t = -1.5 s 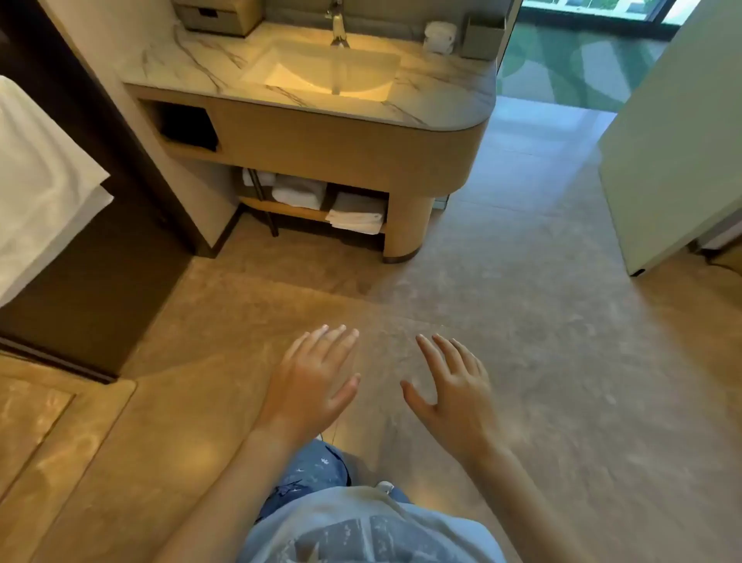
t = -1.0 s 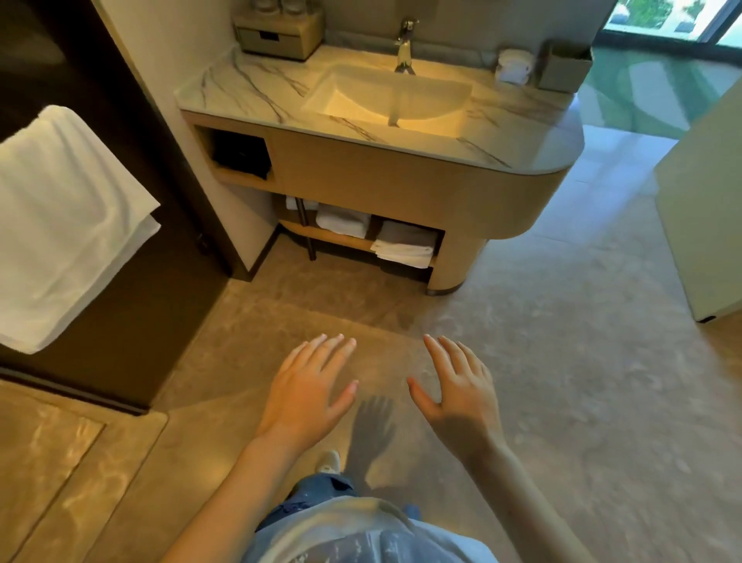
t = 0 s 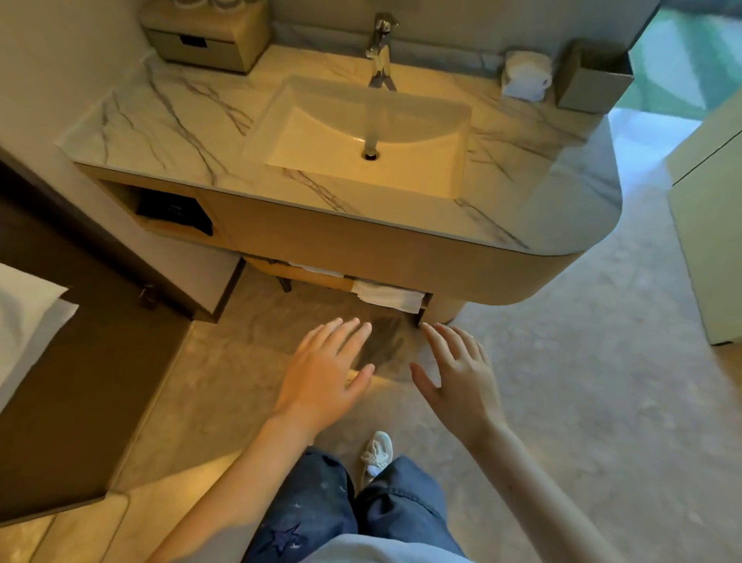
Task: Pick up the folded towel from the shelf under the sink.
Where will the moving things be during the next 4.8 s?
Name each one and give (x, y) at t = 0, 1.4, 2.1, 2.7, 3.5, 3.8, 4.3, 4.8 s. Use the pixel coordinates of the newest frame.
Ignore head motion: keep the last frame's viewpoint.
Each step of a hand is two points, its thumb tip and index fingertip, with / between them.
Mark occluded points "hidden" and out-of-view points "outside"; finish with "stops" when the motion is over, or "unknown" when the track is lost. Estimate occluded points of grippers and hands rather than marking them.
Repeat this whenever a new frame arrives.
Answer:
white towel with small label: (388, 297) (388, 297) (388, 288) (386, 291) (388, 291) (386, 299) (384, 313) (368, 337)
left hand: (368, 364)/(365, 326) (365, 337)/(366, 321) (375, 291)/(375, 277) (372, 307)/(375, 293) (365, 294)/(361, 282) (364, 304)/(360, 290) (361, 322)/(359, 302) (335, 350)/(336, 322)
right hand: (416, 363)/(429, 328) (380, 342)/(388, 329) (405, 287)/(408, 277) (400, 308)/(403, 298) (409, 302)/(414, 296) (407, 311)/(410, 304) (403, 329)/(409, 320) (395, 356)/(399, 341)

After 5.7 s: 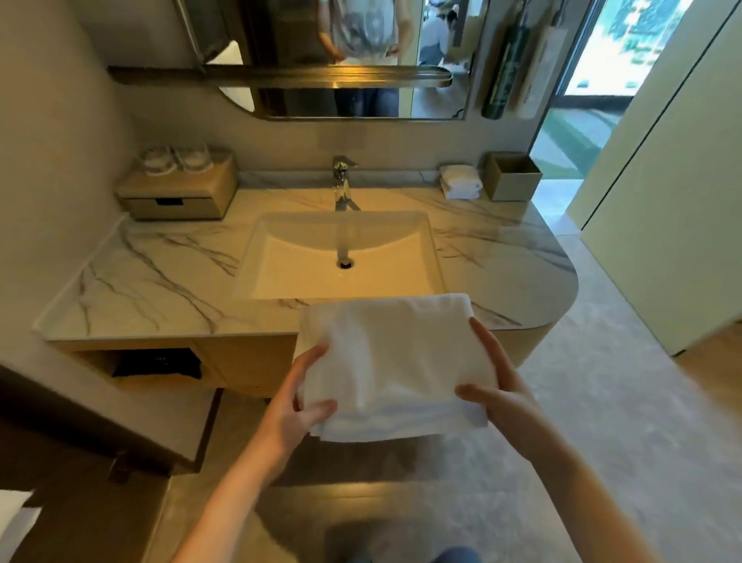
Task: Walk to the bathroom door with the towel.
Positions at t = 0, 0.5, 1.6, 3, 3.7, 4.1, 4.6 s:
white towel with small label: (394, 366) (402, 312) outside outside hidden hidden hidden
left hand: (339, 401)/(325, 345) (355, 357)/(330, 309) outside outside unknown
right hand: (456, 395)/(469, 324) (462, 322)/(463, 261) (607, 494)/(544, 453) outside outside unknown

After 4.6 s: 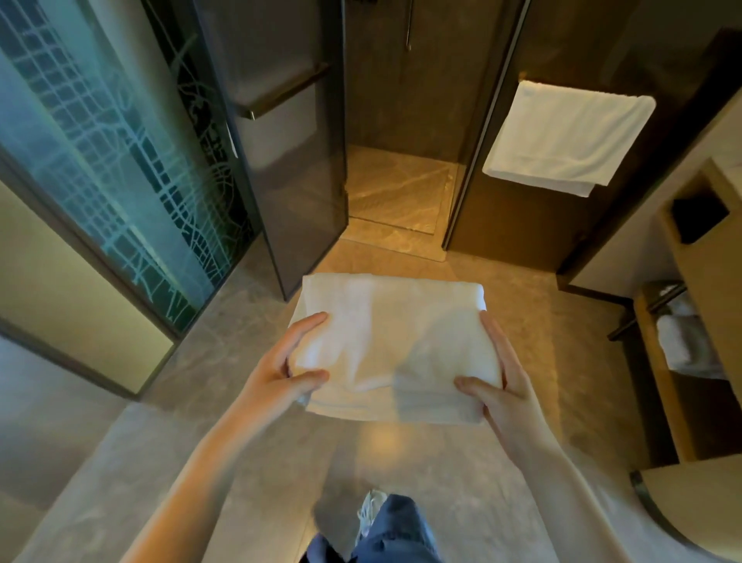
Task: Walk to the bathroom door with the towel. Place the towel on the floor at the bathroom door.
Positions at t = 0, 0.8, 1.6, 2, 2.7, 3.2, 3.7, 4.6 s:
white towel with small label: (394, 346) (353, 185) (393, 133) (416, 110) (408, 147) (402, 228) (394, 263) (394, 268)
left hand: (328, 371)/(328, 315) (312, 197)/(315, 162) (360, 142)/(364, 119) (388, 116)/(386, 100) (384, 154)/(388, 135) (385, 232)/(386, 220) (380, 267)/(381, 254) (391, 267)/(392, 260)
right hand: (456, 380)/(483, 316) (390, 206)/(415, 173) (420, 142)/(438, 122) (442, 120)/(456, 100) (427, 157)/(438, 141) (416, 236)/(424, 222) (408, 270)/(413, 258) (399, 265)/(403, 258)

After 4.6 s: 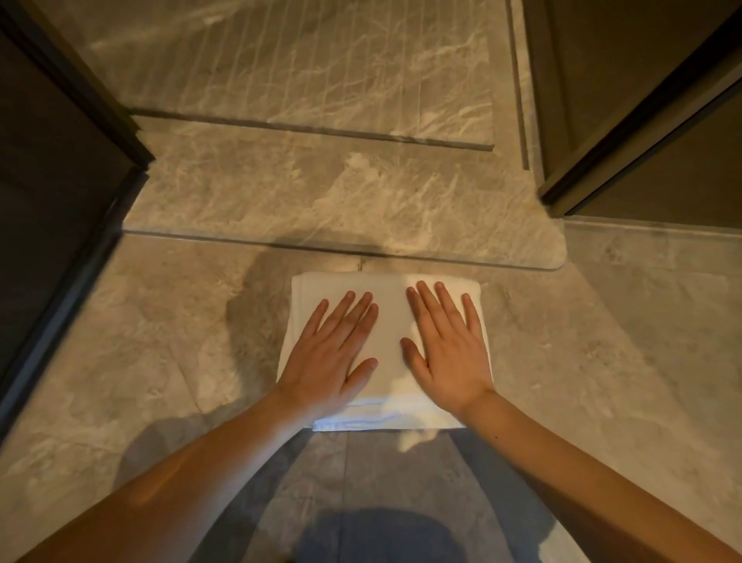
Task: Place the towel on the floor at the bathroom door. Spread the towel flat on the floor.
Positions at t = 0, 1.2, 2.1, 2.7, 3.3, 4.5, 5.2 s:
white towel with small label: (385, 348) (385, 348) (387, 336) (393, 309) (391, 328) (397, 363) (392, 370)
left hand: (374, 358)/(371, 310) (375, 410)/(375, 357) (369, 261)/(386, 232) (386, 281)/(384, 233) (377, 356)/(375, 312) (380, 408)/(377, 360) (379, 407)/(377, 358)
right hand: (407, 337)/(416, 291) (482, 402)/(443, 343) (484, 259)/(492, 233) (418, 255)/(426, 212) (410, 343)/(418, 301) (414, 390)/(421, 341) (412, 388)/(418, 340)

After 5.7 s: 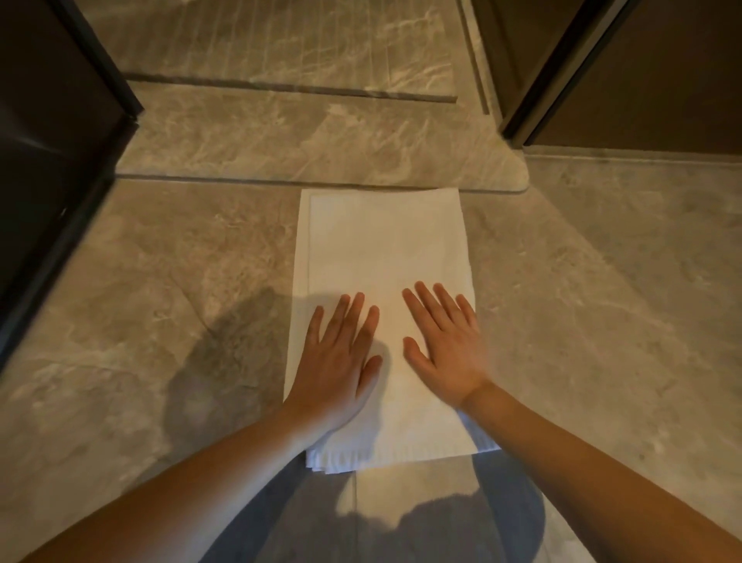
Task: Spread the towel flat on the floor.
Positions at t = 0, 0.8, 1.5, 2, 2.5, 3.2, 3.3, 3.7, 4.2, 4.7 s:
white towel with small label: (387, 325) (379, 354) (383, 350) (374, 360) (368, 362) (369, 365) (370, 369) (374, 373) (389, 384) (427, 398)
left hand: (377, 356)/(371, 310) (323, 287)/(302, 249) (327, 282)/(324, 268) (325, 328)/(289, 285) (315, 319)/(293, 282) (315, 346)/(311, 322) (312, 348)/(313, 327) (337, 346)/(326, 305) (390, 360)/(382, 310) (507, 342)/(498, 269)
right hand: (408, 337)/(410, 291) (406, 363)/(406, 317) (381, 333)/(384, 300) (368, 299)/(366, 264) (337, 257)/(310, 225) (322, 272)/(325, 275) (330, 274)/(318, 271) (358, 273)/(335, 240) (411, 265)/(386, 212) (482, 236)/(467, 167)

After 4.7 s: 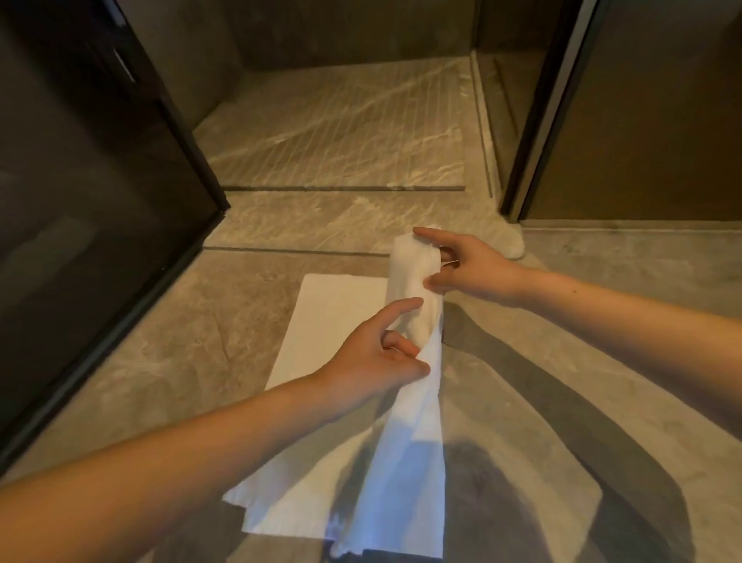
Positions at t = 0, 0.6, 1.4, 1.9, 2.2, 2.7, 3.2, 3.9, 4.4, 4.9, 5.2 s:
white towel with small label: (359, 418) (423, 391) (440, 405) (416, 413) (375, 420) (369, 420) (370, 423) (356, 430) (383, 450) (433, 423) (458, 420)
left hand: (426, 369)/(425, 305) (620, 400)/(580, 346) (520, 378)/(508, 343) (476, 377)/(467, 340) (431, 377)/(423, 338) (415, 373)/(409, 336) (353, 408)/(352, 368) (355, 388)/(363, 354) (378, 404)/(366, 368) (404, 394)/(400, 358) (439, 390)/(430, 353)
right hand: (426, 282)/(416, 230) (587, 299)/(563, 255) (546, 351)/(550, 317) (499, 348)/(503, 315) (453, 348)/(457, 315) (447, 358)/(452, 321) (419, 342)/(414, 307) (421, 434)/(432, 370) (448, 396)/(436, 347) (491, 389)/(478, 346) (524, 380)/(507, 338)

